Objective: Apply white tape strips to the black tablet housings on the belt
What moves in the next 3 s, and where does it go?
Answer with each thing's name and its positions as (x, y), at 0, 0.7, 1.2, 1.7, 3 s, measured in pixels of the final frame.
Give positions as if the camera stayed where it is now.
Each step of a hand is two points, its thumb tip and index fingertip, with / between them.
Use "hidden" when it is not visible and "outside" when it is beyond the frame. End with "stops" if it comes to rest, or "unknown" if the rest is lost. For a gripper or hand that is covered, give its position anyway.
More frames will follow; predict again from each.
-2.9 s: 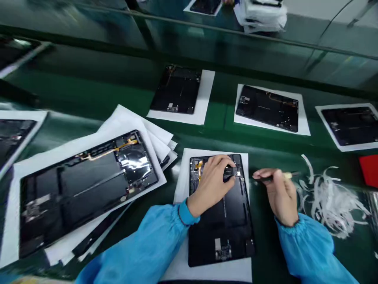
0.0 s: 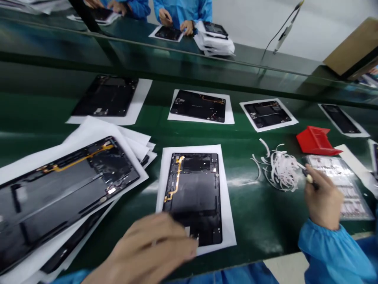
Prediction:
black tweezers with cream grip: (309, 179) (213, 180) (210, 178) (209, 179) (208, 181)
left hand: (194, 241)/(202, 242) (191, 258)/(197, 221) (191, 270)/(202, 232) (191, 260)/(202, 233) (191, 259)/(201, 231)
right hand: (307, 179)/(303, 166) (199, 184)/(200, 183) (199, 180)/(199, 178) (201, 180)/(197, 179) (207, 179)/(200, 179)

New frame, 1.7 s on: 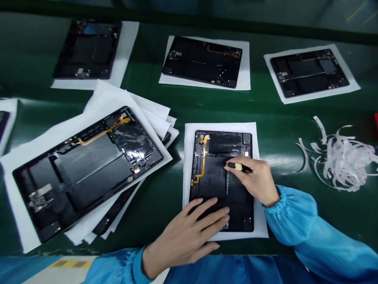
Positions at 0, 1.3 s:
right hand: (228, 166)/(224, 165) (236, 165)/(227, 164)

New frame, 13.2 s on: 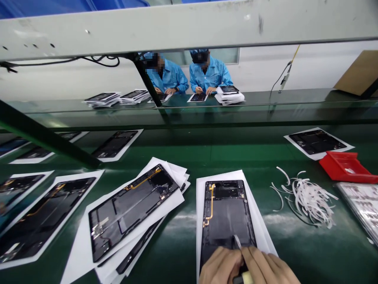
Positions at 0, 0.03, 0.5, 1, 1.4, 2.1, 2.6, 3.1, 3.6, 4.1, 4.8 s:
black tweezers with cream grip: hidden hidden (262, 216) (337, 211) (243, 211) (239, 203) (237, 205) stops
white tape backing strip: hidden hidden (246, 229) (322, 199) hidden hidden hidden hidden hidden hidden hidden

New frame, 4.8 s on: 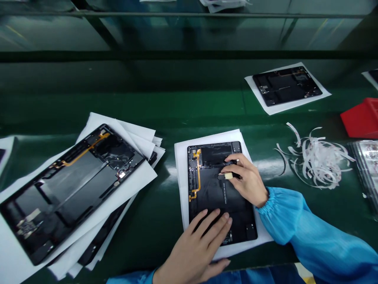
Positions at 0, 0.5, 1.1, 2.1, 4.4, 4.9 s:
black tweezers with cream grip: (229, 175) (227, 176) (242, 174) (262, 185) (264, 181) (276, 174)
black tablet housing on white sheet: (287, 85) (287, 85) (287, 85) (287, 85) (246, 79) (227, 194)
left hand: (229, 259)/(231, 223) (234, 269)/(225, 216) (238, 216)/(227, 180) (191, 194)/(189, 191) (220, 76)/(220, 79) unknown
right hand: (229, 173)/(220, 174) (225, 170)/(220, 162) (233, 164)/(230, 162) (255, 183)/(255, 188) (257, 178)/(252, 178) (255, 173)/(251, 165)

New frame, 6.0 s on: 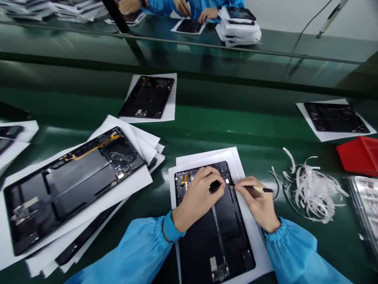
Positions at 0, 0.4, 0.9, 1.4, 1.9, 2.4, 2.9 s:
black tweezers with cream grip: (255, 189) (256, 188) (252, 188) (257, 190) (252, 201) (256, 188) (261, 184)
right hand: (237, 186)/(236, 189) (238, 185)/(237, 187) (234, 186)/(233, 188) (239, 186)/(238, 189) (238, 192)/(231, 191) (237, 185)/(237, 186) (240, 181)/(242, 180)

